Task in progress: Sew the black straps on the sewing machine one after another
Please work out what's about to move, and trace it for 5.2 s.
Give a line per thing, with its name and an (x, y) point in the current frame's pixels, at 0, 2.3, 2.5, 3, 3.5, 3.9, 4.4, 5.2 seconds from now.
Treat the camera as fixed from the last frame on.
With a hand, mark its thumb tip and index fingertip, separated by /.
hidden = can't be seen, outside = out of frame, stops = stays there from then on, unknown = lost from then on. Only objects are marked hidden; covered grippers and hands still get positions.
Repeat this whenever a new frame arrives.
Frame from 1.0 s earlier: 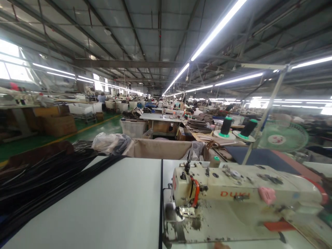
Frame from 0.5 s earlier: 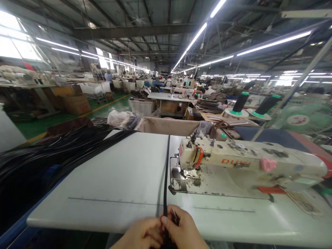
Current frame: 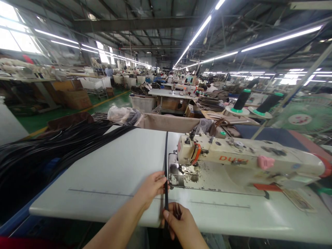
black strap: (167, 185) (163, 182) (163, 183) (165, 183) (163, 187) (154, 188) (151, 190) (159, 192)
metal thread snips: hidden hidden hidden hidden hidden hidden (177, 177) (174, 196)
left hand: (170, 176)/(167, 173) (167, 182)/(167, 182) (167, 181)/(168, 183) (170, 180)/(169, 187) (167, 191)/(169, 183) (159, 191)/(159, 184) (158, 191)/(155, 187) (167, 194)/(165, 188)

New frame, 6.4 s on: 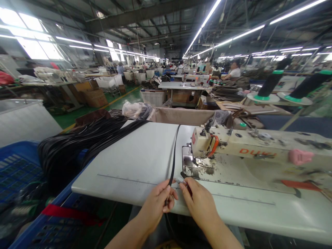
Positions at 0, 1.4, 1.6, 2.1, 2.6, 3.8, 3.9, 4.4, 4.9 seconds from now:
black strap: (170, 184) (173, 188) (173, 187) (175, 187) (176, 189) (178, 187) (182, 187) (196, 176) (197, 177)
metal thread snips: (180, 182) (182, 184) (182, 186) (182, 185) (182, 186) (190, 218) (190, 221) hidden hidden
left hand: (174, 184)/(177, 184) (177, 186)/(182, 186) (177, 187)/(182, 189) (178, 189)/(182, 191) (179, 189)/(183, 191) (183, 180)/(181, 182) (186, 177)/(187, 181) (180, 186)/(181, 168) (192, 180)/(191, 162)
right hand: (182, 183)/(183, 187) (182, 184)/(186, 196) (182, 187)/(185, 195) (183, 186)/(184, 194) (183, 186)/(185, 194) (194, 201)/(180, 195) (192, 205)/(178, 196) (206, 190)/(193, 179) (203, 188)/(194, 179)

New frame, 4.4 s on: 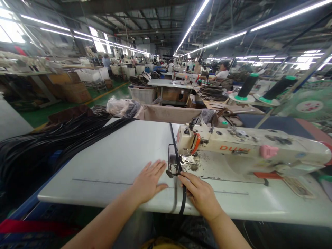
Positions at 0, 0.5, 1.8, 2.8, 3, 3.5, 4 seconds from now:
black strap: (181, 173) (181, 174) (182, 170) (181, 168) (181, 167) (179, 161) (178, 157)
left hand: (165, 184)/(167, 165) (177, 177)/(177, 159) (179, 173)/(179, 160) (176, 175)/(182, 169) stops
right hand: (190, 185)/(177, 176) (187, 184)/(178, 176) (187, 182)/(179, 170) (189, 182)/(180, 171) (190, 182)/(180, 172) (187, 182)/(180, 173) (184, 181)/(179, 174)

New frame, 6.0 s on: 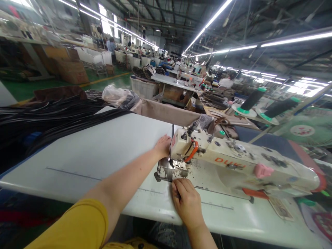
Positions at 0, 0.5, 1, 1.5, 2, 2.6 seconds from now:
black strap: hidden (173, 136) (163, 139) (150, 143) (135, 169) (133, 180)
right hand: (175, 186)/(172, 183) (176, 186)/(172, 183) (177, 185)/(173, 183) (181, 182)/(180, 174) (155, 185)/(155, 177) (142, 176)/(143, 184)

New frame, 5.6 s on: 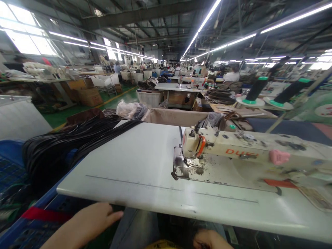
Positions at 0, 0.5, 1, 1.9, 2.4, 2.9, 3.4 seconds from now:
black strap: (181, 132) (181, 132) (181, 132) (181, 134) (181, 134) (181, 134) (172, 136)
black strap: hidden (191, 227) (189, 212) (190, 185) (189, 184) (189, 183) (188, 176)
metal thread snips: hidden hidden hidden (195, 191) (194, 190) (193, 188) (194, 184)

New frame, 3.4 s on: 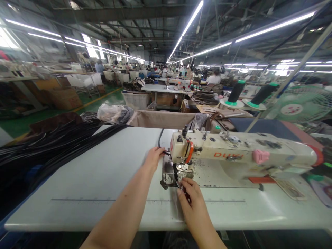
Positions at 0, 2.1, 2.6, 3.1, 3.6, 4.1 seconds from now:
black strap: (177, 183) hidden hidden (176, 173) (176, 176) (178, 190)
metal thread snips: (184, 192) hidden hidden hidden hidden (196, 193)
left hand: (165, 148)/(164, 150) outside/(3, 195) unknown

